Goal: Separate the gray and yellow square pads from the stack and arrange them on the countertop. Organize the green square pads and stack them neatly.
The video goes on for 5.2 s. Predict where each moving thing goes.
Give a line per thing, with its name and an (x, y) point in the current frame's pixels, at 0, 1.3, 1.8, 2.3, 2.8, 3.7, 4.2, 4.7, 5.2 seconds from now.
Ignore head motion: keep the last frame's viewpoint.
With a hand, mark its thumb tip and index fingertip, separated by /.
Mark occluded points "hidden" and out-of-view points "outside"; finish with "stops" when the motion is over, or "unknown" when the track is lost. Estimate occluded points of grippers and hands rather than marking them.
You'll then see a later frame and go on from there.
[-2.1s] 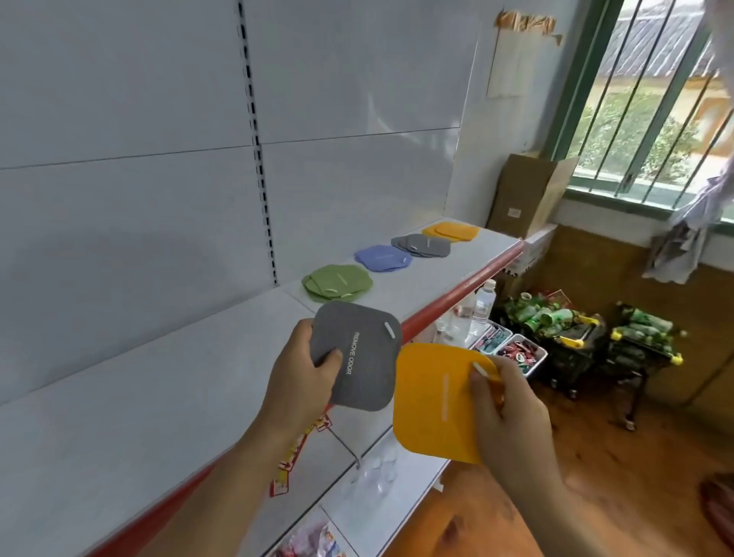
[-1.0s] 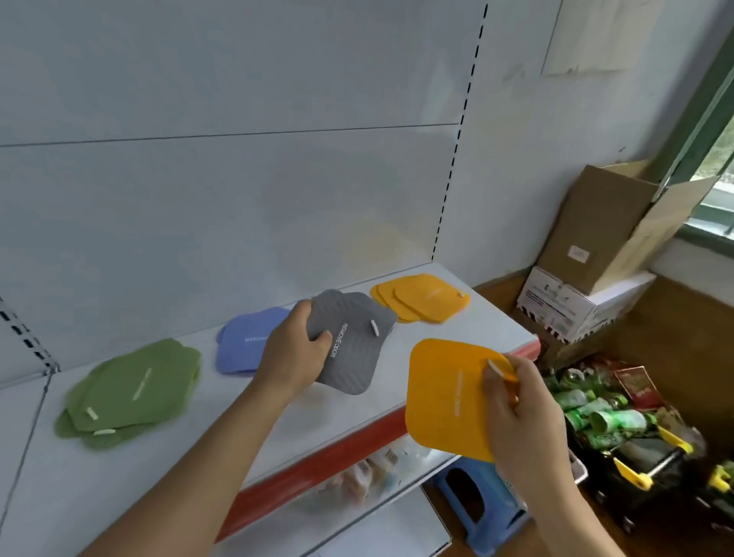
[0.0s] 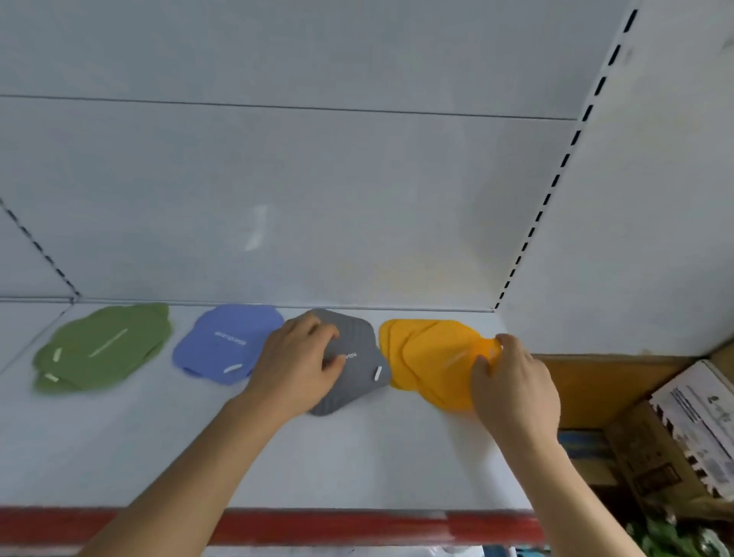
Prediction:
yellow square pad: (454, 362) (403, 356) (403, 356) (403, 356) (403, 356) (403, 356) (403, 356) (403, 356) hidden
stack of green square pads: (104, 346) (104, 346) (114, 346) (123, 335) (109, 336) (81, 334) (67, 338) outside outside
left hand: (339, 358)/(330, 341) (78, 364)/(56, 373) (75, 353)/(57, 348) (48, 344)/(52, 343) (65, 349)/(48, 350) (47, 287)/(77, 305) (47, 321)/(71, 314) outside outside
right hand: (490, 361)/(499, 344) (138, 362)/(162, 340) (149, 323)/(165, 299) (149, 304)/(136, 296) (137, 305)/(109, 302) (137, 298)/(123, 301) (120, 317)/(104, 303) (139, 342)/(159, 328) (144, 317)/(146, 323)

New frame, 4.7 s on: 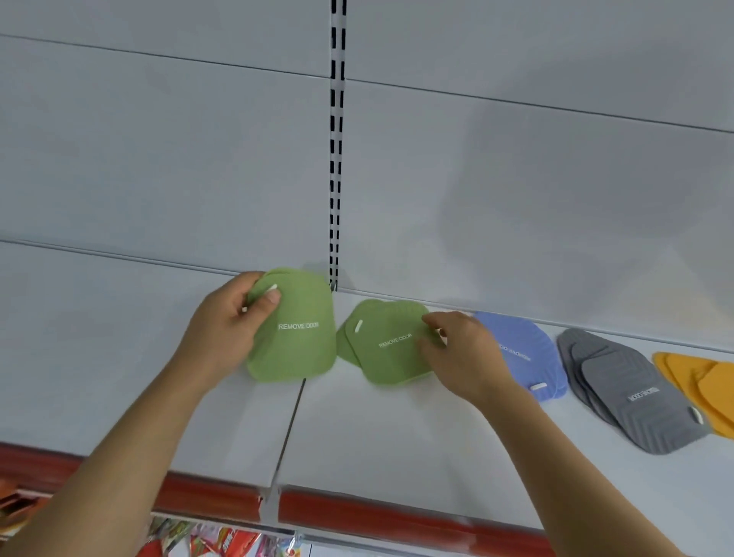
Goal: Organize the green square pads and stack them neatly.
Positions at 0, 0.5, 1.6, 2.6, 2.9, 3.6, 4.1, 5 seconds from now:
stack of green square pads: (292, 325) (301, 317) (356, 332) (306, 314) (318, 309) (349, 342) (315, 320) (350, 304)
green square pad: hidden hidden hidden (392, 337) (425, 337) (358, 348) (317, 330) (349, 319)
green square pad: hidden hidden hidden hidden hidden hidden (391, 340) (394, 361)
left hand: (278, 292)/(285, 286) (286, 284)/(297, 274) (319, 290)/(342, 292) (286, 290)/(292, 276) (304, 278)/(311, 267) (345, 298)/(355, 294) (294, 292)/(294, 276) (339, 282)/(344, 267)
right hand: (421, 340)/(424, 326) (428, 316)/(429, 322) (390, 327)/(385, 315) (433, 343)/(423, 319) (428, 294)/(393, 277) (346, 320)/(344, 284) (393, 355)/(417, 326) (391, 320)/(367, 322)

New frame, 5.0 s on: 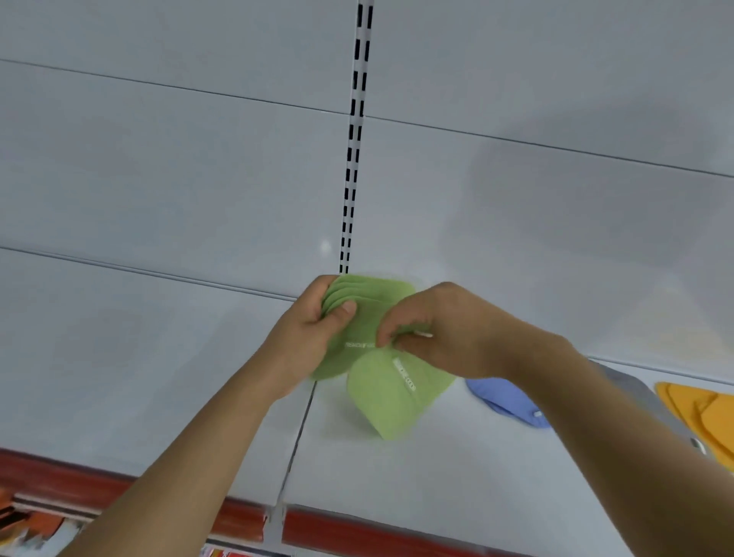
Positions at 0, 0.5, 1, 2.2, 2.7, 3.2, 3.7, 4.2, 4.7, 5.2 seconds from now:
stack of green square pads: (361, 325) (363, 328) (371, 332) (399, 348) (409, 356) (411, 353) (414, 348) (406, 343) (396, 342) (392, 342)
green square pad: (403, 382) (389, 365) (386, 354) (397, 356) (408, 363) (411, 361) (412, 354) (405, 350) (396, 342) (392, 342)
left hand: (351, 303)/(356, 289) (345, 313)/(352, 300) (349, 313)/(360, 300) (366, 347)/(368, 331) (371, 363)/(375, 347) (385, 358)/(383, 333) (378, 353)/(383, 337) (372, 352)/(378, 329) (356, 345)/(367, 339) (354, 332)/(353, 318)
right hand: (400, 343)/(378, 343) (415, 358)/(418, 326) (395, 321)/(379, 315) (412, 357)/(425, 340) (421, 370)/(435, 348) (424, 368)/(431, 342) (434, 363)/(434, 341) (425, 363)/(426, 336) (423, 345)/(422, 330) (416, 348)/(425, 328)

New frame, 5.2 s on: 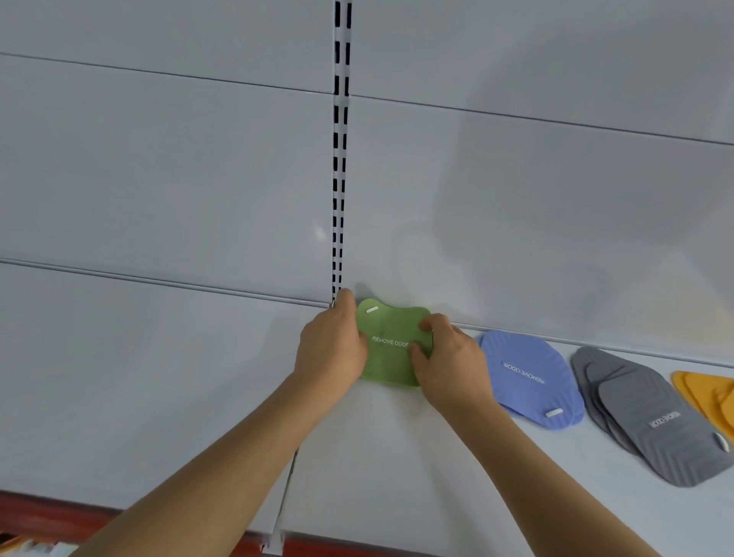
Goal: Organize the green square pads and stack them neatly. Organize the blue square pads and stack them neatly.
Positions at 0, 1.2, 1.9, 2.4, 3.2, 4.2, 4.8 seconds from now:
stack of green square pads: (392, 342) (387, 354) (492, 366) stops
stack of blue square pads: (531, 378) (531, 378) (640, 402) outside (623, 427) (696, 398) (694, 399)
left hand: (351, 332)/(349, 318) (428, 364)/(413, 366) (481, 370)/(476, 369) (534, 359)/(518, 339) (456, 360)/(446, 347) (482, 332)/(496, 332) (495, 330)/(496, 323)
right hand: (417, 347)/(426, 324) (501, 374)/(505, 361) (545, 415)/(538, 405) (591, 346)/(582, 345) (519, 399)/(502, 344) (550, 356)/(550, 353) (548, 347)/(546, 336)

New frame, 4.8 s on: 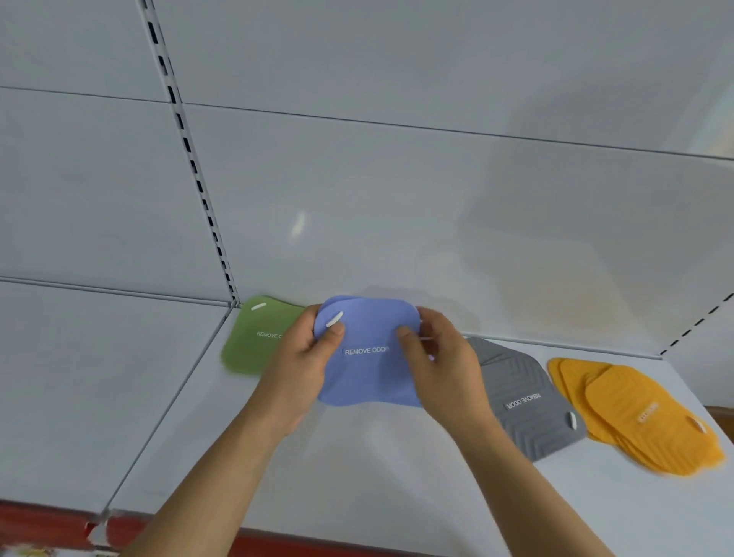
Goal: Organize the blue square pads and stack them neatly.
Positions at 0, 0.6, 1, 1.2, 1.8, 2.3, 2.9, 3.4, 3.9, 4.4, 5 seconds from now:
stack of blue square pads: (368, 350) (317, 350) (325, 348) (318, 333) (364, 383) (368, 370) (368, 375) (387, 372) (392, 371) (388, 373) (389, 360)
blue square pad: hidden (407, 365) (406, 364) (408, 357) (389, 389) (394, 373) (374, 380) (387, 379) (392, 376) (389, 378) (390, 364)
left hand: (342, 317)/(353, 311) (303, 314)/(309, 311) (305, 321)/(316, 317) (302, 305)/(311, 304) (358, 355)/(382, 339) (349, 349)/(368, 334) (357, 336)/(374, 328) (356, 357)/(361, 338) (357, 369)/(368, 347) (351, 382)/(361, 358) (349, 369)/(362, 339)
right hand: (407, 333)/(405, 323) (404, 374)/(427, 351) (422, 358)/(421, 339) (449, 348)/(418, 325) (384, 354)/(364, 347) (435, 355)/(428, 355) (383, 338)/(380, 334) (409, 371)/(415, 359) (413, 378)/(429, 367) (410, 386)/(413, 371) (413, 385)/(416, 364)

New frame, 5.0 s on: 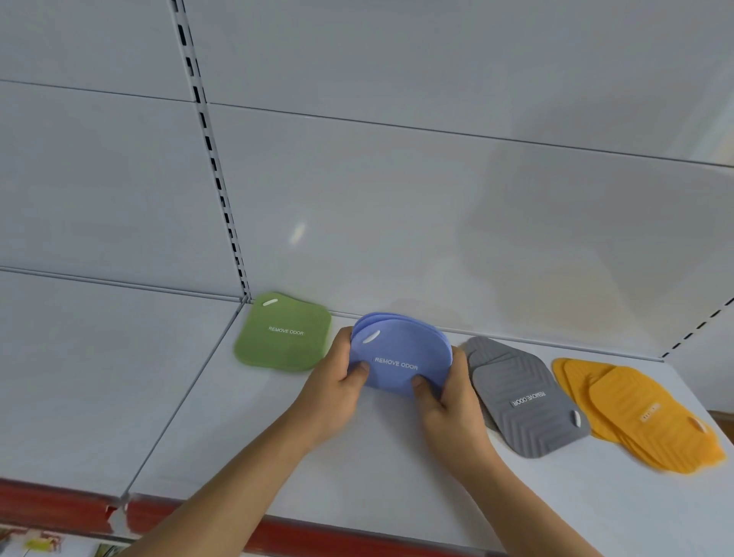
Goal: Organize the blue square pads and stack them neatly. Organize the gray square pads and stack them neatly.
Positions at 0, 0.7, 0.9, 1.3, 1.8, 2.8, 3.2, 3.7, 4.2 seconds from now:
gray square pad: (529, 402) (529, 402) (529, 402) (529, 402) (529, 402) (656, 424) (558, 386) (484, 397) (483, 382)
stack of blue square pads: (399, 355) (389, 342) (384, 343) (383, 345) (384, 344) stops
gray square pad: hidden hidden hidden hidden hidden hidden (546, 405) (530, 399) (610, 362)
blue square pad: (399, 359) (389, 343) (385, 344) (383, 346) hidden hidden hidden hidden hidden
left hand: (359, 364)/(372, 335) (347, 336)/(352, 330) (347, 332)/(348, 319) (335, 362)/(340, 358) (386, 353)/(379, 354) (540, 394)/(536, 314) (497, 357)/(476, 372) (430, 354)/(438, 343) (432, 331)/(442, 328)
right hand: (421, 381)/(425, 360) (420, 357)/(417, 336) (412, 352)/(423, 322) (416, 364)/(422, 361) (438, 360)/(446, 352) (584, 379)/(566, 378) (589, 360)/(583, 346) (538, 414)/(562, 393) (621, 359)/(610, 342)

